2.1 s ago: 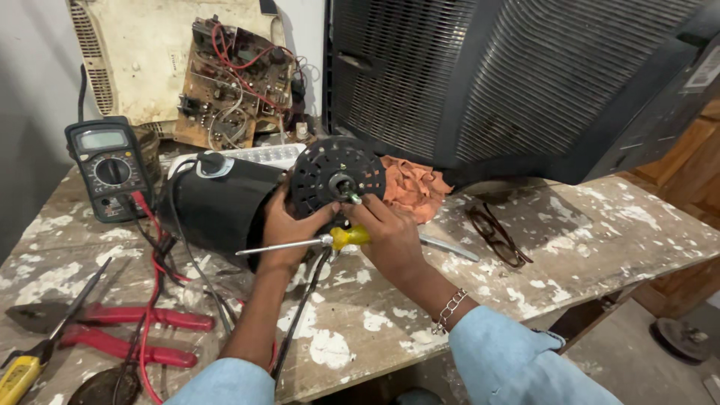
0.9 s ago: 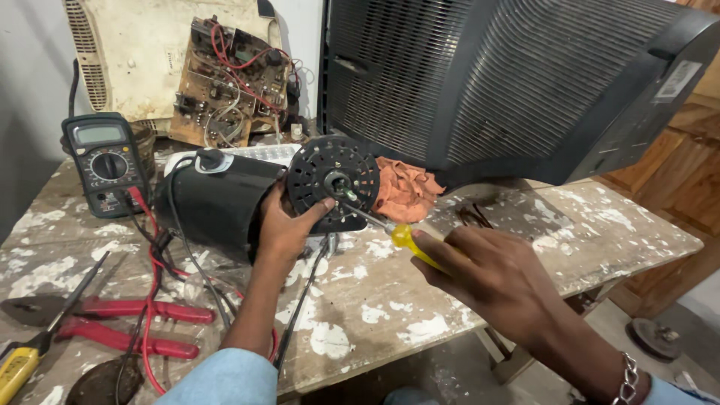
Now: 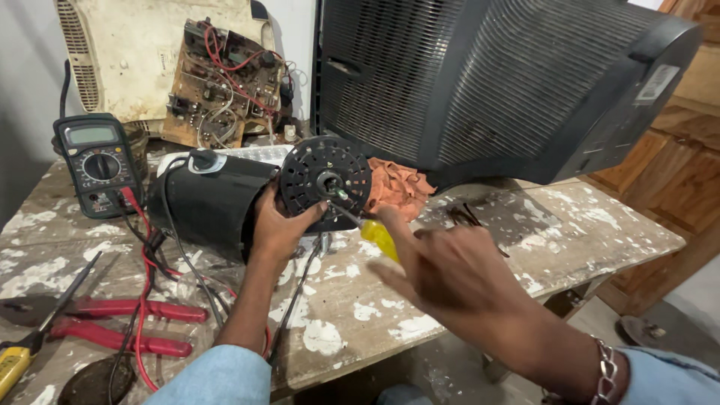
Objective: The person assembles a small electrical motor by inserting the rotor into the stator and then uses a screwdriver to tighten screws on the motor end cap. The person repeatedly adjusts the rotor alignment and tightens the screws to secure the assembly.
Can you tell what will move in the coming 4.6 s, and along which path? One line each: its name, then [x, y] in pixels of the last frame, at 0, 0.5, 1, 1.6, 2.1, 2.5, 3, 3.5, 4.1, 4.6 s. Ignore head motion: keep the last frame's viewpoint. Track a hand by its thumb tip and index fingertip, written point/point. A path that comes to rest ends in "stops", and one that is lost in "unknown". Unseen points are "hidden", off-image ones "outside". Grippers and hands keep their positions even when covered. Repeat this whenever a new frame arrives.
yellow-handled screwdriver: [371, 231] [373, 220] [376, 213] [375, 229] [369, 222] [358, 225] [347, 220] [360, 217] [349, 227] [363, 214]
right hand: [387, 271]/[397, 226] [376, 243]/[396, 219] [396, 238]/[418, 218] [387, 252]/[411, 239] [407, 243]/[388, 224] [375, 251]/[383, 240] [345, 242]/[372, 233] [358, 250]/[356, 241] [364, 246]/[359, 234] [373, 251]/[388, 217]

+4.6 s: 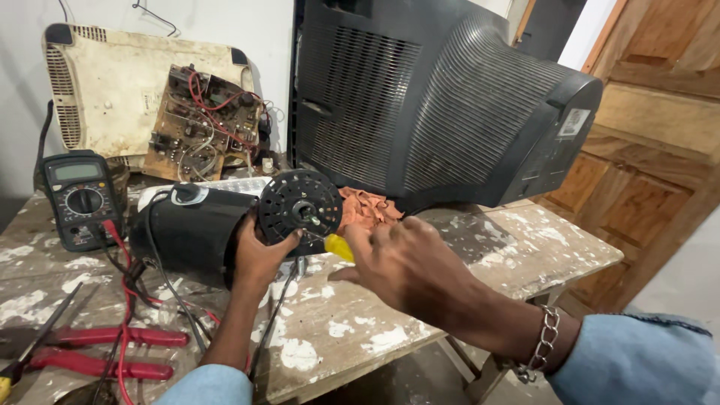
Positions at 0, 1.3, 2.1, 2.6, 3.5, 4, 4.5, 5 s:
yellow-handled screwdriver: [334, 244] [331, 251] [326, 251] [335, 247] [352, 241] [343, 242] [333, 241] [322, 240]
right hand: [344, 279]/[357, 246] [354, 274]/[347, 268] [352, 277]/[350, 269] [343, 278]/[334, 251] [340, 257]/[355, 248] [350, 255]/[351, 241] [322, 276]/[338, 240] [323, 265]/[327, 245]

